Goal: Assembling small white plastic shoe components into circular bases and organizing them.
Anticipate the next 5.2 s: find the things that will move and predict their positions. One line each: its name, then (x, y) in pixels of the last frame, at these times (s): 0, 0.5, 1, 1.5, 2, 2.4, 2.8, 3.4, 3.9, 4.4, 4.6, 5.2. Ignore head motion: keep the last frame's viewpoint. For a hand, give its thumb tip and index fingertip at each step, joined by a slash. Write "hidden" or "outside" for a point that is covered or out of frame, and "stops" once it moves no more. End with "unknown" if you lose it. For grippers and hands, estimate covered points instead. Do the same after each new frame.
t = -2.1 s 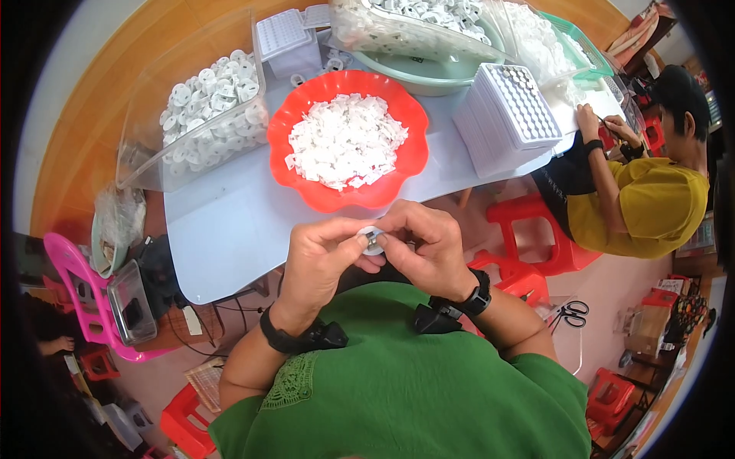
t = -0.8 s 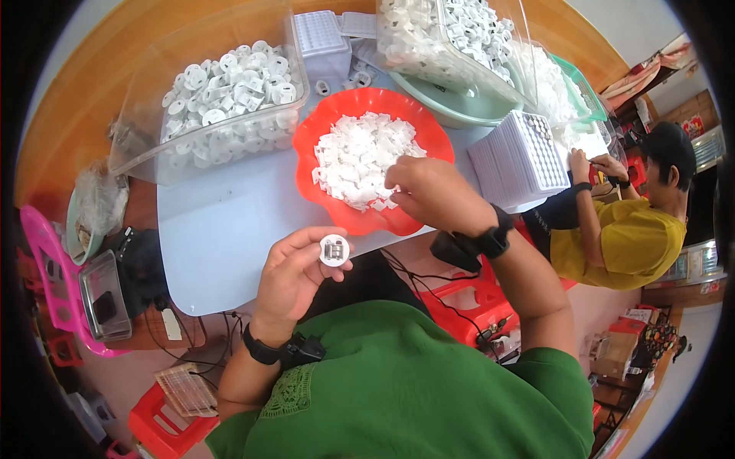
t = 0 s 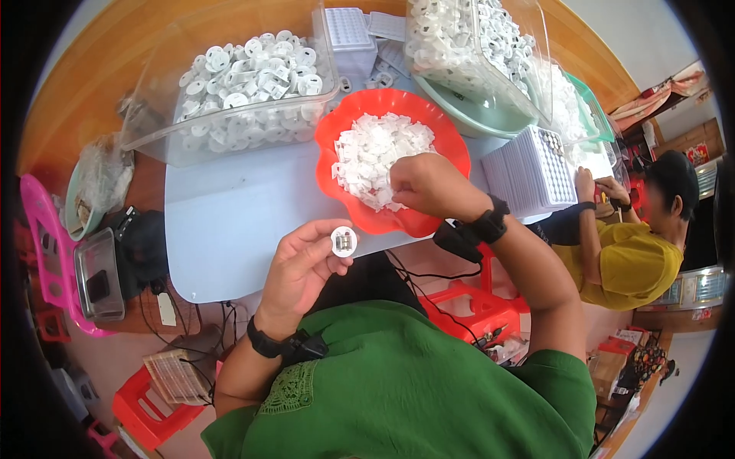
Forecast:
white circular plastic base: (343, 241) (369, 238) (382, 251) (384, 256) (385, 245) (390, 250) (388, 250) (397, 254) (407, 254) (413, 255) (408, 261) (408, 268)
small white plastic cover: hidden (399, 231) (396, 238) (393, 245) (390, 252) (392, 251) hidden hidden hidden hidden hidden hidden
left hand: (325, 239)/(345, 225) (350, 234)/(371, 221) (366, 242)/(384, 229) (366, 244)/(385, 231) (378, 247)/(389, 223) (386, 256)/(397, 230) (385, 254)/(395, 234) (391, 261)/(402, 237) (397, 260)/(410, 236) (397, 257)/(410, 224) (402, 275)/(413, 243) (403, 282)/(413, 253)
right hand: (402, 196)/(401, 190) (418, 238)/(414, 228) (412, 257)/(411, 245) (411, 262)/(410, 252) (400, 246)/(409, 243) (402, 254)/(414, 251) (398, 258)/(406, 255) (409, 260)/(419, 259) (416, 263)/(427, 261) (421, 260)/(432, 246) (416, 267)/(429, 255) (417, 269)/(426, 266)

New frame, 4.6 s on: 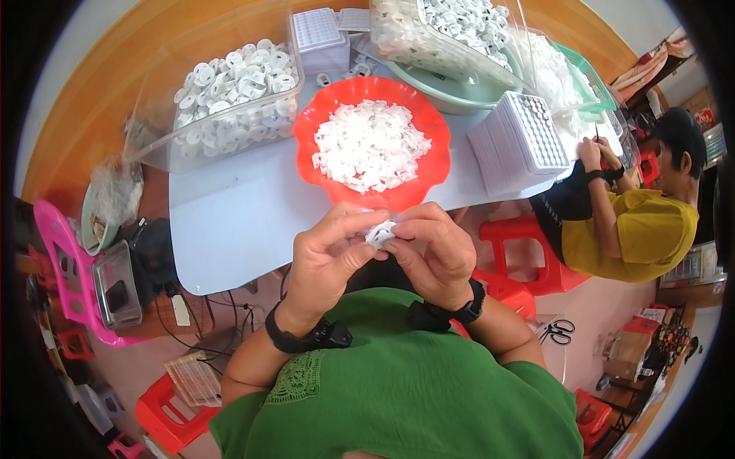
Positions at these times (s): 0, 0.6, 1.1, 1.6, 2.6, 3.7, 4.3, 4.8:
white circular plastic base: (380, 234) (381, 241) (375, 233) (380, 230) (404, 231) (385, 238) (381, 223) hidden
left hand: (375, 249)/(383, 215) (378, 256)/(385, 226) (367, 240)/(378, 214) (371, 235)/(381, 211) (392, 251)/(375, 191) (393, 256)/(393, 221) (381, 238)/(385, 204) (194, 87)/(196, 76)
right hand: (391, 241)/(399, 226) (391, 242)/(398, 237) (389, 236)/(394, 235) (395, 236)/(403, 228) (417, 224)/(414, 221) (401, 240)/(406, 235) (401, 235)/(403, 228) (474, 157)/(474, 153)

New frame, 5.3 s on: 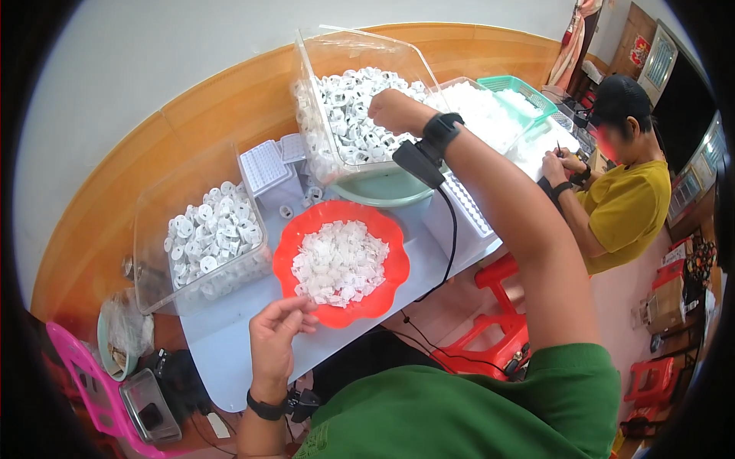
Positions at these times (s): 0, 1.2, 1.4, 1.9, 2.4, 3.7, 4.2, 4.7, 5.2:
white circular plastic base: hidden (347, 331) (357, 328) (368, 323) (366, 319) (379, 324) (377, 329) (367, 322) (374, 315)
left hand: (296, 312)/(303, 299) (348, 334)/(352, 313) (359, 332)/(360, 313) (359, 322)/(372, 306) (355, 324)/(363, 309) (368, 329)/(378, 310) (377, 335)/(381, 317) (360, 325)/(365, 306) (364, 318)/(369, 302)
right hand: (378, 121)/(373, 119) (383, 346)/(375, 333) (370, 334)/(364, 322) (378, 318)/(378, 312) (500, 181)/(499, 179) (425, 308)/(431, 305) (390, 336)/(394, 330) (486, 191)/(483, 186) (489, 178)/(489, 176)

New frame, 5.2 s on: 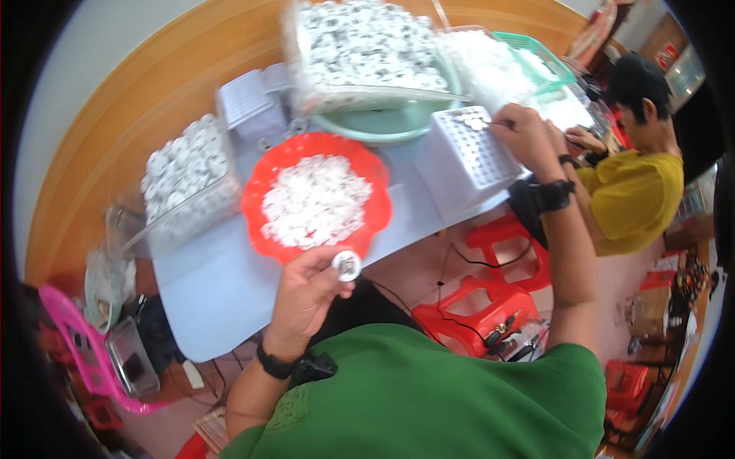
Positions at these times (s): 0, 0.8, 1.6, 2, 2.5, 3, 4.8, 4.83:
white circular plastic base: (346, 265) (339, 279) (338, 285) (342, 285) stops
small silver button battery: hidden (356, 275) (340, 286) (344, 287) hidden hidden hidden hidden
left hand: (333, 267)/(342, 249) (329, 285)/(338, 264) (334, 292)/(339, 273) (339, 290)/(345, 273) (343, 291)/(347, 273) (342, 295)/(351, 277) (336, 292)/(345, 273) (337, 292)/(345, 273)
right hand: (497, 127)/(497, 126) (373, 276)/(377, 272) (355, 292)/(359, 286) (357, 291)/(362, 284) (357, 283)/(364, 276) (357, 293)/(363, 281) (350, 284)/(354, 282) (349, 284)/(354, 283)

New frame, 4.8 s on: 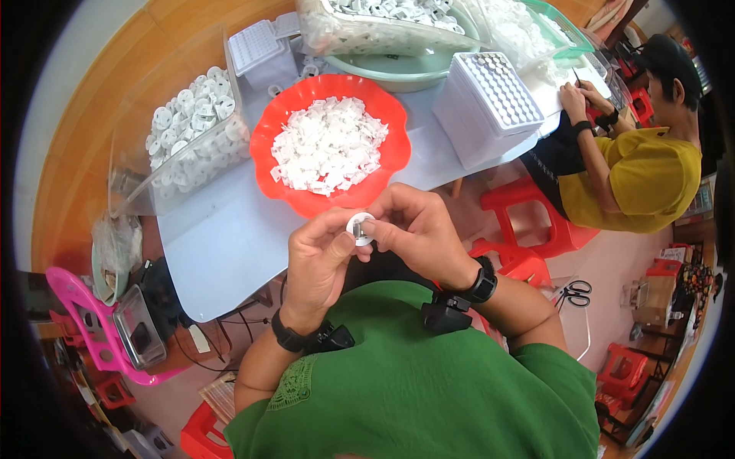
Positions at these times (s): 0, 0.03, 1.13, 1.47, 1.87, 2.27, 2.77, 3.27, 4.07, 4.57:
white circular plastic base: (361, 228) (361, 227) (367, 229) (366, 225) (361, 227) (307, 232) (281, 233) (299, 228) (316, 222) (306, 224)
small white plastic cover: hidden hidden hidden hidden hidden hidden hidden (343, 175) (329, 214) (308, 225)
left hand: (351, 234)/(361, 214) (351, 234)/(361, 213) (372, 244)/(369, 216) (375, 240)/(371, 214) (371, 240)/(366, 217) (296, 235)/(306, 219) (262, 234)/(278, 214) (277, 229)/(297, 209) (299, 227)/(312, 204) (294, 236)/(303, 206)
right hand: (366, 225)/(370, 224) (365, 225)/(370, 225) (375, 241)/(378, 232) (374, 236)/(375, 223) (375, 238)/(375, 231) (359, 170)/(356, 163) (351, 169)/(345, 165) (351, 176)/(342, 171) (336, 209)/(333, 205) (318, 223)/(317, 220)

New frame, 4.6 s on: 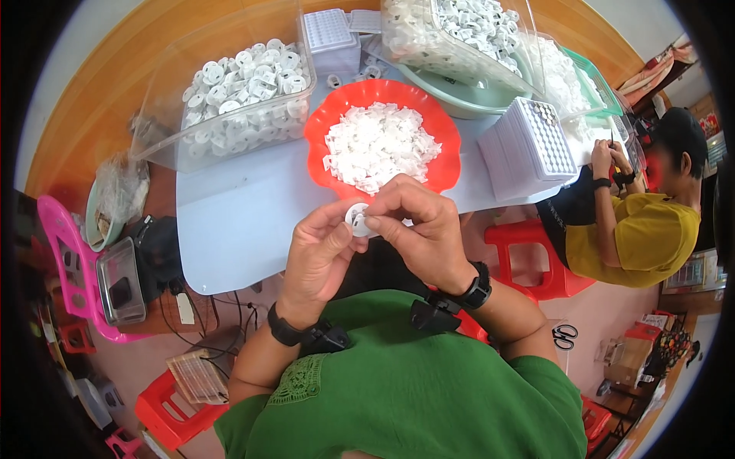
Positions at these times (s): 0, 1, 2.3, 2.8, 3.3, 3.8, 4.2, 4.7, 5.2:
white circular plastic base: hidden hidden hidden hidden (425, 155) (367, 206) (374, 212) (375, 226) (376, 221)
left hand: (345, 228)/(357, 201) (362, 225)/(369, 201) (285, 154)/(307, 144) (293, 192)/(312, 184) (383, 201)/(377, 140) (344, 191)/(366, 193) (341, 195)/(370, 201) (362, 222)/(376, 212) (360, 224)/(362, 215)
right hand: (373, 220)/(375, 218) (375, 218)/(381, 211) (466, 21)/(459, 24) (454, 16)/(452, 22) (486, 176)/(459, 153) (391, 214)/(396, 207) (388, 207)/(392, 216) (388, 212)/(390, 218) (394, 214)/(392, 208)

